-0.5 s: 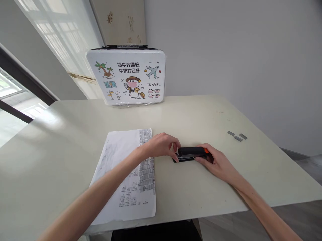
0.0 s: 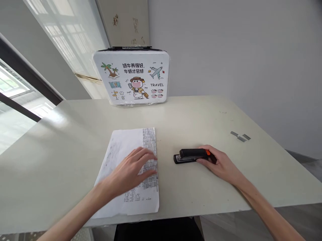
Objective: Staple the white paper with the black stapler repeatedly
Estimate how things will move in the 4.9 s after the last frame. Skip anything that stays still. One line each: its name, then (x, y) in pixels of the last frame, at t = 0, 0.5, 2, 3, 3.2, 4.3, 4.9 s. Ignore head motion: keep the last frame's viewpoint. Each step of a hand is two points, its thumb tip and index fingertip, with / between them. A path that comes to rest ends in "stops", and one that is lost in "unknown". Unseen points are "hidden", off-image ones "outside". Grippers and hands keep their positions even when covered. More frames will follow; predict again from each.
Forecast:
black stapler: (194, 155) (186, 157) (175, 164) (174, 166) stops
white printed paper: (131, 169) (129, 168) (143, 150) stops
left hand: (156, 171)/(158, 161) (128, 201)/(150, 183) (150, 179)/(172, 171) (153, 178)/(173, 172) stops
right hand: (199, 158)/(196, 152) (190, 158)/(189, 154) (162, 145)/(160, 144) (159, 147)/(161, 143) (160, 147)/(162, 142) (160, 147)/(161, 143) (160, 146)/(160, 141)

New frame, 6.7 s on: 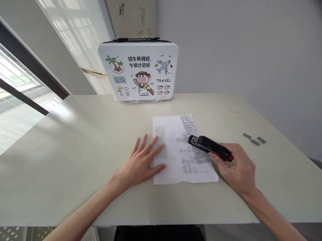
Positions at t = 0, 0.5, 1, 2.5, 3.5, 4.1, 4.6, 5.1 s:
black stapler: (211, 148) (212, 146) (174, 135) (165, 138) (162, 140) (168, 134) (160, 116) (150, 112)
white printed paper: (180, 147) (209, 137) (212, 139) stops
left hand: (163, 165)/(164, 145) (199, 150)/(196, 135) (144, 130)/(142, 135) (135, 125)/(139, 130) (140, 128)/(150, 132) (151, 144)/(159, 132) (137, 128)/(144, 129) (133, 127)/(147, 127)
right hand: (213, 153)/(215, 148) (213, 151)/(218, 146) (175, 139)/(178, 136) (167, 142)/(170, 136) (176, 144)/(165, 147) (176, 138)/(175, 134) (161, 121)/(166, 117) (152, 115)/(155, 110)

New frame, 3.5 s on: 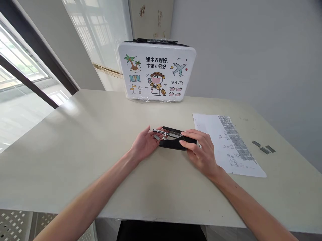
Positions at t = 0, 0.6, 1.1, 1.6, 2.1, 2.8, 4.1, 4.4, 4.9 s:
black stapler: (177, 139) (183, 133) (173, 116) (162, 111) stops
single staple strip: (157, 137) (155, 137) (154, 137) (154, 136) (156, 136) (255, 147) (261, 148) stops
left hand: (153, 125)/(162, 130) (165, 141)/(172, 130) (151, 125)/(157, 127) (147, 124)/(159, 125) (148, 123)/(162, 124) (148, 121)/(159, 124) (158, 127)/(148, 134) stops
right hand: (189, 143)/(180, 145) (190, 137)/(189, 133) (174, 120)/(179, 116) (164, 114)/(166, 110) (156, 137)/(156, 135) (258, 149)/(256, 149) (178, 150)/(175, 152) stops

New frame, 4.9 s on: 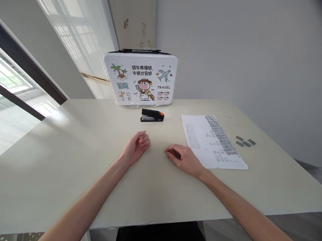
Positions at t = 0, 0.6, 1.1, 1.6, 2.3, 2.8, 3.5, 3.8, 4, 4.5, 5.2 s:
white printed paper: (210, 140) (210, 140) (184, 169) (154, 175) (153, 173) stops
bunch of staple strips: (246, 141) (246, 141) (246, 141) (247, 142) (167, 122) stops
left hand: (147, 132)/(139, 140) (150, 133)/(141, 142) (161, 145)/(159, 146) (153, 152)/(157, 144) (154, 152)/(158, 146) (149, 145)/(153, 140) (143, 135)/(142, 129) (140, 134)/(140, 128) (140, 134)/(140, 128) (141, 123)/(138, 117) (151, 113)/(149, 109)
right hand: (168, 154)/(166, 156) (215, 143)/(214, 138) (190, 207)/(187, 180) (238, 151)/(259, 139) (166, 120)/(164, 121) (180, 117)/(173, 120) (192, 126)/(189, 130) (191, 127)/(188, 130) (191, 127)/(188, 131) (191, 128)/(188, 131) (190, 129)/(187, 128)

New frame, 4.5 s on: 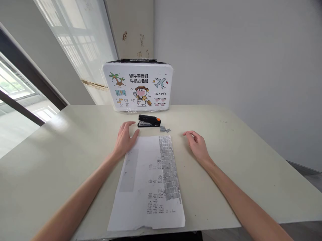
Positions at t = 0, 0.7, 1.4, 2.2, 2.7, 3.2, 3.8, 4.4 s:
black stapler: (149, 121) (149, 119) (199, 168) (199, 172) (200, 172) (202, 168) stops
single staple strip: hidden hidden hidden hidden hidden hidden (175, 143) (176, 164)
left hand: (138, 130)/(135, 123) (148, 120)/(146, 115) (158, 176)/(160, 152) (183, 177)/(186, 169) (181, 177)/(179, 173) (168, 133)/(167, 129) (175, 140)/(179, 143) (181, 168)/(182, 165)
right hand: (186, 134)/(184, 137) (185, 136)/(183, 134) (205, 174)/(199, 166) (217, 167)/(208, 166) (203, 178)/(204, 167) (207, 172)/(207, 164) stops

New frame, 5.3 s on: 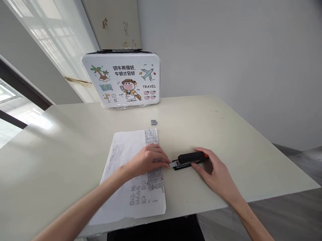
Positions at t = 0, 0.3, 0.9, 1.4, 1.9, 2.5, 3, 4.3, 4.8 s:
black stapler: (191, 160) (190, 161) (190, 163) (188, 171) (186, 166) (186, 168) (179, 170) stops
white printed paper: (133, 172) (133, 172) (133, 172) (127, 177) (138, 163) (140, 161) stops
left hand: (171, 166)/(171, 165) (181, 166)/(175, 160) (153, 188)/(159, 174) (120, 219)/(153, 198) (151, 191)/(169, 173) (161, 195)/(175, 184) stops
right hand: (194, 162)/(196, 151) (195, 163)/(195, 151) (194, 167)/(192, 159) (189, 174)/(187, 169) (186, 169)/(184, 163) (188, 172)/(185, 166) (169, 149)/(165, 146) (163, 149)/(161, 149) (162, 150)/(162, 148)

